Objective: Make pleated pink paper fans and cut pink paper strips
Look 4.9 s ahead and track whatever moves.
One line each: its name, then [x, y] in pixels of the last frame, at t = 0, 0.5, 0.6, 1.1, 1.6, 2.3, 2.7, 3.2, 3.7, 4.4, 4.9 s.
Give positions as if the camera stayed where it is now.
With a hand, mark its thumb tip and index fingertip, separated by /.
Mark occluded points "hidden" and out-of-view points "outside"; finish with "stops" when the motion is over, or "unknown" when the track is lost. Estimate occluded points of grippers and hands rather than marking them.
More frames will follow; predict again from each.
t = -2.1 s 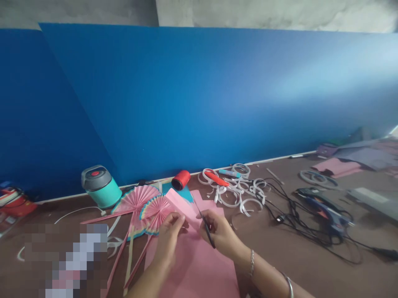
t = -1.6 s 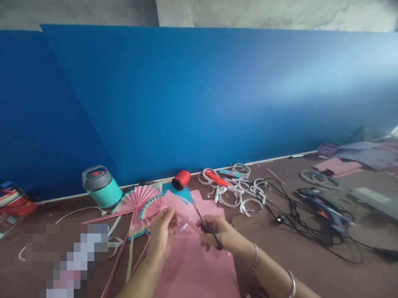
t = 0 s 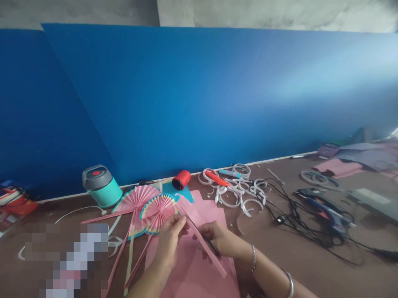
black-handled scissors: [205, 238] [205, 238] [205, 238] [205, 238] [205, 238] [206, 237] [207, 238] [211, 217] [217, 210] [219, 219] [226, 219]
folded pink paper strip: [201, 239] [201, 240] [201, 239] [201, 239] [203, 242] [206, 244] [208, 250] [205, 238] [183, 244] outside [194, 291]
pink paper strip: hidden hidden hidden hidden hidden [191, 212] [193, 214] [227, 229] [227, 229] [227, 229] [227, 240]
left hand: [188, 218]/[186, 222] [188, 217]/[186, 222] [188, 217]/[185, 222] [188, 218]/[186, 223] [189, 219]/[186, 223] [191, 219]/[187, 226] [193, 221]/[189, 228] [183, 214]/[179, 218] [160, 201]/[156, 202] [200, 211]/[197, 214] [180, 212]/[179, 211]
right hand: [201, 249]/[193, 242] [205, 249]/[192, 243] [205, 248]/[192, 243] [204, 248]/[192, 244] [209, 247]/[192, 244] [206, 247]/[192, 244] [204, 246]/[194, 242] [210, 224]/[209, 215] [219, 211]/[219, 199] [217, 215]/[216, 211] [206, 218]/[209, 225]

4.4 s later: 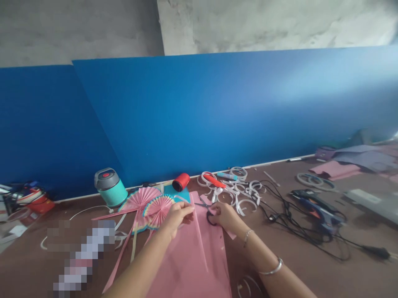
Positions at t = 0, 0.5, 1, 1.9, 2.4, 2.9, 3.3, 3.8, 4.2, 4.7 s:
small pink pleated fan with blue rim: [159, 211] [159, 211] [174, 207] [179, 205] [179, 205] [179, 198] [194, 213] [187, 212] stops
folded pink paper strip: [200, 237] [173, 237] [174, 248] [178, 249] stops
pink paper strip: [224, 225] [218, 233] [218, 240] [210, 209] [205, 221] stops
left hand: [195, 208]/[192, 211] [178, 209]/[177, 209] [176, 221]/[182, 217] [174, 204]/[178, 206] [176, 210]/[180, 214] [175, 204]/[180, 207] [194, 216]/[201, 213] [198, 208]/[202, 194] [197, 210]/[203, 207] [191, 201]/[192, 203]
right hand: [213, 214]/[212, 211] [201, 215]/[204, 222] [201, 218]/[202, 221] [207, 228]/[201, 229] [212, 213]/[208, 210] [218, 207]/[214, 207] [226, 203]/[222, 205] [208, 203]/[206, 204] [204, 210]/[201, 211] [207, 207]/[202, 211]

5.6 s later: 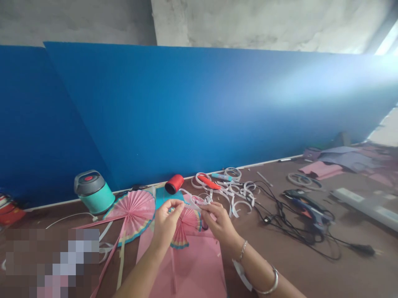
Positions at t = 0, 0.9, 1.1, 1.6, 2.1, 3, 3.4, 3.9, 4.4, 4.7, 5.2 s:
small pink pleated fan with blue rim: [184, 224] [184, 224] [184, 224] [184, 224] [186, 219] [188, 217] [188, 218] [188, 220] [191, 221] stops
white tape strip: [190, 199] [182, 192] [189, 197] [188, 194] [188, 197] [193, 211] [193, 209] [193, 213] [194, 216] stops
left hand: [183, 204]/[183, 205] [168, 195]/[167, 194] [182, 203]/[182, 204] [181, 212]/[182, 197] [178, 231]/[184, 215] [178, 218]/[189, 215] [180, 216]/[187, 221] [181, 217]/[187, 221] [182, 216]/[189, 220] stops
right hand: [204, 211]/[198, 214] [217, 199]/[213, 203] [214, 205]/[208, 195] [206, 210]/[202, 212] [200, 224]/[190, 211] [201, 216]/[200, 206] [205, 208]/[205, 204] [198, 220]/[198, 226] [200, 219]/[199, 222] stops

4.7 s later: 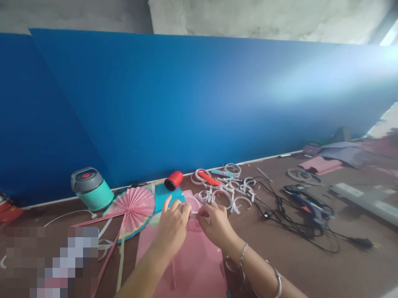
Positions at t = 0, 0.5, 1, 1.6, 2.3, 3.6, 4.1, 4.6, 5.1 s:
small pink pleated fan with blue rim: [193, 219] [194, 219] [195, 218] [195, 216] [195, 203] [195, 202] [195, 203] [196, 207] [195, 209]
white tape strip: [195, 213] [195, 214] [195, 219] stops
right hand: [200, 215]/[199, 218] [200, 216]/[199, 218] [202, 215]/[200, 218] [201, 212]/[201, 215] [205, 205]/[204, 200] [218, 198]/[207, 196] [198, 210]/[199, 211] [202, 209]/[201, 205] [206, 211]/[204, 204]

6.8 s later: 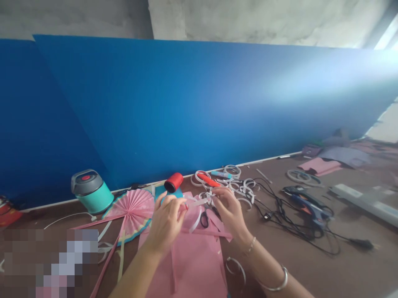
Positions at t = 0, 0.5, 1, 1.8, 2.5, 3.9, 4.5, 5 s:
small pink pleated fan with blue rim: [190, 204] [195, 204] [195, 205] [195, 205] [195, 205] [182, 200] [183, 201] [186, 205]
pink paper strip: [206, 232] [206, 232] [206, 232] [206, 232] [206, 232] [206, 232] [194, 229] [206, 212]
white tape strip: [197, 219] [196, 223] [196, 224] [196, 224] [195, 224] [198, 215] [185, 217] hidden
left hand: [184, 207]/[188, 203] [190, 213]/[197, 203] [191, 216]/[198, 205] [190, 217]/[200, 207] [191, 218]/[201, 208] [175, 202]/[179, 203] [176, 204]/[181, 206] [181, 208]/[189, 199]
right hand: [215, 199]/[213, 196] [199, 212]/[198, 218] [198, 214]/[196, 220] [197, 214]/[197, 223] [199, 214]/[199, 224] [207, 214]/[205, 218] [200, 234]/[197, 226] [205, 210]/[203, 214]

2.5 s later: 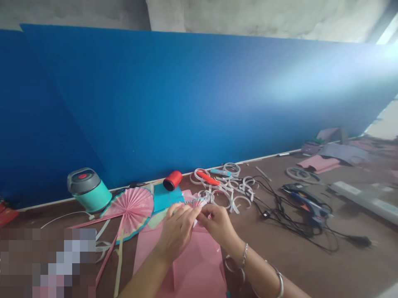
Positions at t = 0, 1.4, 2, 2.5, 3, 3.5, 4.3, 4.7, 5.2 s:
small pink pleated fan with blue rim: [194, 204] [182, 198] [182, 199] [185, 203] [189, 205] stops
pink paper strip: [205, 231] [205, 231] [194, 229] [205, 210] [209, 213] [207, 212] [209, 212] [209, 213] [203, 207]
white tape strip: [195, 223] [198, 214] [185, 216] hidden hidden hidden hidden hidden hidden
left hand: [190, 217]/[200, 207] [174, 201]/[178, 201] [175, 203]/[180, 204] [180, 207]/[188, 197] [183, 210]/[195, 199] [182, 209]/[192, 198] [182, 209]/[193, 197] [181, 210]/[193, 198] [179, 206]/[188, 195]
right hand: [198, 212]/[198, 222] [206, 212]/[205, 216] [200, 232]/[196, 225] [205, 208]/[203, 213] [206, 212]/[205, 217] [207, 208]/[205, 211] [207, 212]/[204, 217] [207, 211]/[204, 215] [208, 205]/[206, 209]

